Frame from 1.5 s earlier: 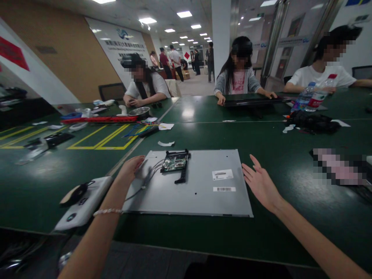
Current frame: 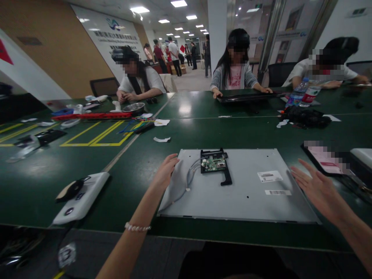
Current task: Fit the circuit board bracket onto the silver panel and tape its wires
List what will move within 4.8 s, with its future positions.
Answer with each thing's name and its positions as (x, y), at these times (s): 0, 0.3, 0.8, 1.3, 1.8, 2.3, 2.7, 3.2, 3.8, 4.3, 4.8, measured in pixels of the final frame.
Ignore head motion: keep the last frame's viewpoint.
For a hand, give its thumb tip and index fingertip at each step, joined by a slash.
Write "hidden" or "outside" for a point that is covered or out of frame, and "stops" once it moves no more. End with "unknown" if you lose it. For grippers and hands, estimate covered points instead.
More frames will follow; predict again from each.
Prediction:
silver metal panel: (234, 184) (240, 183) (242, 181) stops
black circuit board bracket with wires: (214, 162) (214, 162) (214, 162) (214, 162) (233, 164) (246, 173) (242, 171) (237, 165) (239, 162) (240, 164) (242, 167)
left hand: (180, 159)/(179, 155) (187, 160)/(185, 155) (194, 164)/(190, 153) (214, 175)/(214, 146) (217, 177)/(220, 150) (230, 185)/(231, 154) (231, 191)/(232, 159) (173, 140)/(171, 135) (165, 138)/(167, 141) (170, 149)/(169, 153) (196, 146)/(196, 148)
right hand: (312, 168)/(299, 161) (319, 169)/(307, 159) (298, 171)/(300, 159) (243, 177)/(236, 145) (237, 175)/(232, 146) (250, 181)/(246, 155) (251, 182)/(248, 161) (257, 174)/(254, 159) stops

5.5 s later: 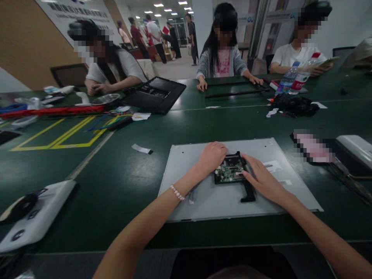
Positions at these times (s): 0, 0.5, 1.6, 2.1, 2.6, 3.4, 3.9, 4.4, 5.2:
long white tape strip: (142, 149) (142, 149) (142, 149) (170, 166) (198, 183) (194, 184) (196, 184) (201, 187) (198, 187)
left hand: (226, 153)/(225, 155) (219, 152)/(220, 154) (182, 139)/(182, 136) (150, 151)/(151, 154) (207, 194)/(215, 189) (197, 193)/(200, 182) (198, 191)/(201, 180) (202, 190)/(203, 180) (161, 170)/(161, 161)
right hand: (244, 172)/(240, 155) (244, 172)/(239, 155) (247, 173)/(243, 155) (248, 172)/(245, 155) (233, 200)/(223, 180) (212, 219)/(202, 199) (211, 233)/(204, 203) (250, 224)/(239, 202) (303, 166)/(295, 157)

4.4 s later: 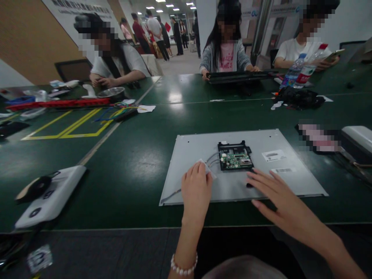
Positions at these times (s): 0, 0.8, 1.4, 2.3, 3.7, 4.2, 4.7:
silver metal panel: (234, 166) (234, 166) (234, 166) (234, 166) (186, 164) (168, 162) (163, 162)
left hand: (207, 173)/(207, 165) (167, 154)/(166, 147) (166, 148)/(170, 145) (165, 149)/(169, 148) (126, 142)/(133, 148) (113, 141)/(116, 148) (104, 144)/(107, 148)
right hand: (254, 202)/(244, 182) (306, 151)/(299, 143) (301, 145)/(294, 140) (304, 144)/(294, 141) (246, 153)/(241, 147) (219, 154)/(215, 149) (202, 162)/(199, 153)

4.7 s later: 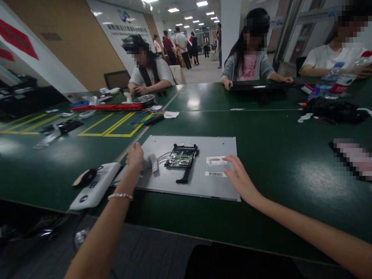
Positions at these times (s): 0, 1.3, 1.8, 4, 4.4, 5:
black circuit board bracket with wires: (181, 157) (175, 147) (177, 149) (171, 147) stops
long white tape strip: (154, 163) (154, 163) (154, 163) (171, 133) stops
left hand: (139, 143)/(140, 147) (182, 150)/(174, 144) (183, 145)/(177, 139) (167, 129)/(166, 128) (149, 134)/(147, 136) (145, 140)/(146, 142)
right hand: (225, 170)/(222, 161) (217, 190)/(212, 176) (217, 190)/(212, 176) (215, 193)/(209, 177) (234, 161)/(236, 149) (246, 156)/(248, 145)

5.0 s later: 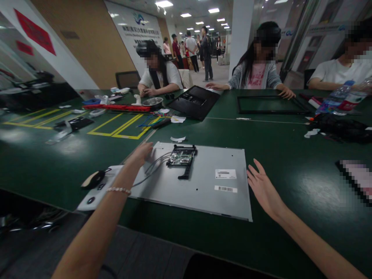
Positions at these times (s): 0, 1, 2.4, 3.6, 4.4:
silver metal panel: (193, 179) (209, 189) (260, 198) (273, 196) (273, 196)
black circuit board bracket with wires: (182, 157) (182, 157) (182, 157) (255, 170) (270, 180)
left hand: (154, 144)/(154, 146) (156, 159)/(159, 158) (201, 172)/(202, 166) (249, 185)/(255, 159) (265, 198)/(265, 166)
right hand: (255, 171)/(256, 159) (285, 181)/(276, 167) (345, 202)/(341, 186) (273, 193)/(268, 158) (285, 198)/(280, 163)

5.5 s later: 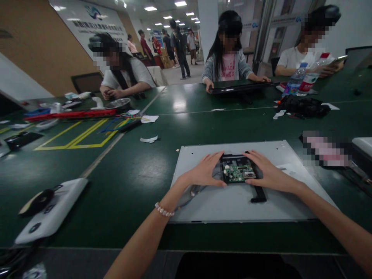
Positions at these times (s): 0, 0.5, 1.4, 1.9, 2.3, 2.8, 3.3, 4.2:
left hand: (226, 189)/(226, 151) (177, 140)/(177, 136) (153, 144)/(150, 143) (152, 140)/(152, 143) (205, 144)/(205, 145) (227, 155)/(227, 158) (231, 152)/(229, 155) (151, 145)/(149, 143)
right hand: (247, 181)/(243, 154) (251, 172)/(247, 151) (250, 171)/(246, 152) (251, 168)/(246, 151) (251, 168)/(247, 150) (251, 168)/(247, 149) (252, 167)/(248, 148) (254, 164)/(252, 146)

